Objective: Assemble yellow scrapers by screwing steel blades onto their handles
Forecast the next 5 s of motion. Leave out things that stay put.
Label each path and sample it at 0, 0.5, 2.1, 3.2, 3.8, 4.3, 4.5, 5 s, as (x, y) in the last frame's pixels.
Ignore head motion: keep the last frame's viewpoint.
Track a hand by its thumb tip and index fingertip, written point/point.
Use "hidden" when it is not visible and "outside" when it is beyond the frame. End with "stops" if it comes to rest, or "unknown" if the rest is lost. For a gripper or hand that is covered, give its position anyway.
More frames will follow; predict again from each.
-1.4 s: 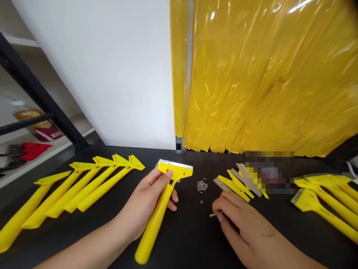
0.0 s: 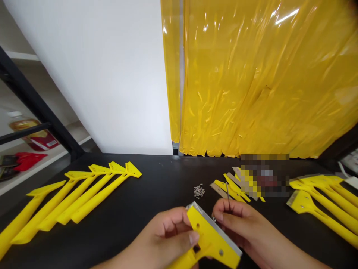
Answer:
yellow scraper with fitted blade: (197, 250) (198, 250) (206, 253) hidden hidden (196, 247) (178, 231) (167, 217)
red-handled screwdriver: (229, 207) (224, 211) hidden hidden hidden hidden (224, 206) (231, 178)
left hand: (202, 232)/(207, 233) (203, 227)/(201, 222) (207, 264)/(210, 252) unknown
right hand: (213, 213)/(219, 222) (219, 223)/(202, 222) unknown

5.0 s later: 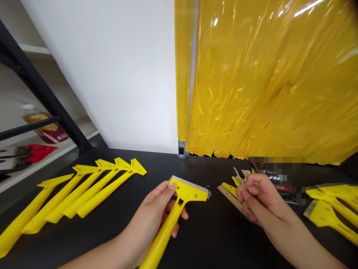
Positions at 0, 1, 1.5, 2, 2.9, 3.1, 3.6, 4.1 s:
yellow scraper with fitted blade: (172, 219) (169, 214) (169, 214) (169, 215) (169, 215) (169, 215) (169, 217) (177, 224)
red-handled screwdriver: (242, 182) (244, 184) (240, 198) (235, 197) (233, 198) (236, 198) (239, 196) (248, 201)
left hand: (176, 182)/(182, 192) (173, 182)/(175, 186) (175, 183)/(177, 186) (175, 183)/(177, 186) (174, 183)/(177, 186) (174, 184)/(177, 186) (174, 183)/(175, 190) (184, 191)/(187, 202)
right hand: (241, 189)/(242, 193) (242, 188)/(240, 186) (240, 196)/(236, 191) (235, 196)/(229, 190) (235, 198)/(229, 189) (238, 198)/(231, 191) (242, 195)/(236, 187) (253, 199)/(246, 193)

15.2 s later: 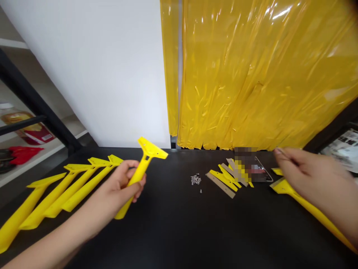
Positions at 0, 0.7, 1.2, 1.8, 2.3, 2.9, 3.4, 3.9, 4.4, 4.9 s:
red-handled screwdriver: hidden (226, 203) (224, 197) (224, 201) (216, 201) (215, 211) (214, 207) (213, 203) (220, 192) (222, 190)
yellow scraper handle: (138, 176) (171, 205) (172, 212) (175, 218) (184, 224) (193, 232) (197, 229) (186, 228) (179, 226) (177, 230)
steel blade: (220, 185) (219, 190) (217, 194) (216, 199) (211, 206) (207, 214) (205, 211) (200, 214) (196, 207) (198, 209)
yellow clamp plate: (224, 180) (224, 180) (224, 180) (224, 180) (224, 180) (224, 180) (224, 180) (224, 180) (215, 177) (220, 187)
left hand: (149, 179)/(143, 168) (180, 186)/(179, 207) (186, 191)/(183, 209) (189, 200)/(184, 213) (198, 212)/(198, 221) (208, 218)/(205, 228) (211, 216)/(206, 234) (200, 204)/(199, 226) (195, 196)/(194, 219) (195, 199)/(194, 222)
right hand: (275, 157)/(281, 167) (228, 195)/(226, 194) (230, 197)/(229, 197) (228, 207)/(231, 207) (206, 207)/(215, 213) (206, 219)/(216, 221) (200, 223)/(212, 226) (205, 205)/(210, 217) (226, 188)/(214, 181) (224, 193)/(226, 191)

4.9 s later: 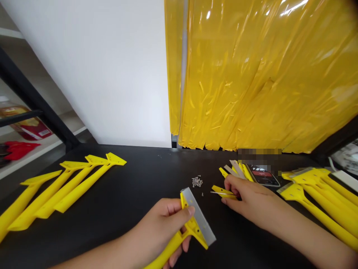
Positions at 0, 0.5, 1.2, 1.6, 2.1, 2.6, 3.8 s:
red-handled screwdriver: (225, 194) (223, 190) (203, 203) (202, 203) (205, 203) (231, 206) (238, 194)
yellow scraper handle: (176, 241) (180, 240) (189, 245) (191, 236) (191, 235) hidden (170, 220)
steel blade: (199, 216) (201, 218) (202, 209) (206, 213) (207, 214) hidden (182, 184)
yellow clamp plate: (224, 192) (227, 215) (204, 228) (205, 228) (207, 229) hidden (182, 191)
left hand: (197, 205)/(195, 230) (199, 208)/(200, 233) (205, 218)/(207, 233) (211, 244)/(210, 235) (208, 245)/(211, 236) unknown
right hand: (227, 198)/(229, 195) (214, 200)/(223, 212) (198, 224)/(210, 224) (197, 228)/(208, 227) (197, 232)/(210, 227) (217, 210)/(221, 234) (220, 188)/(207, 190)

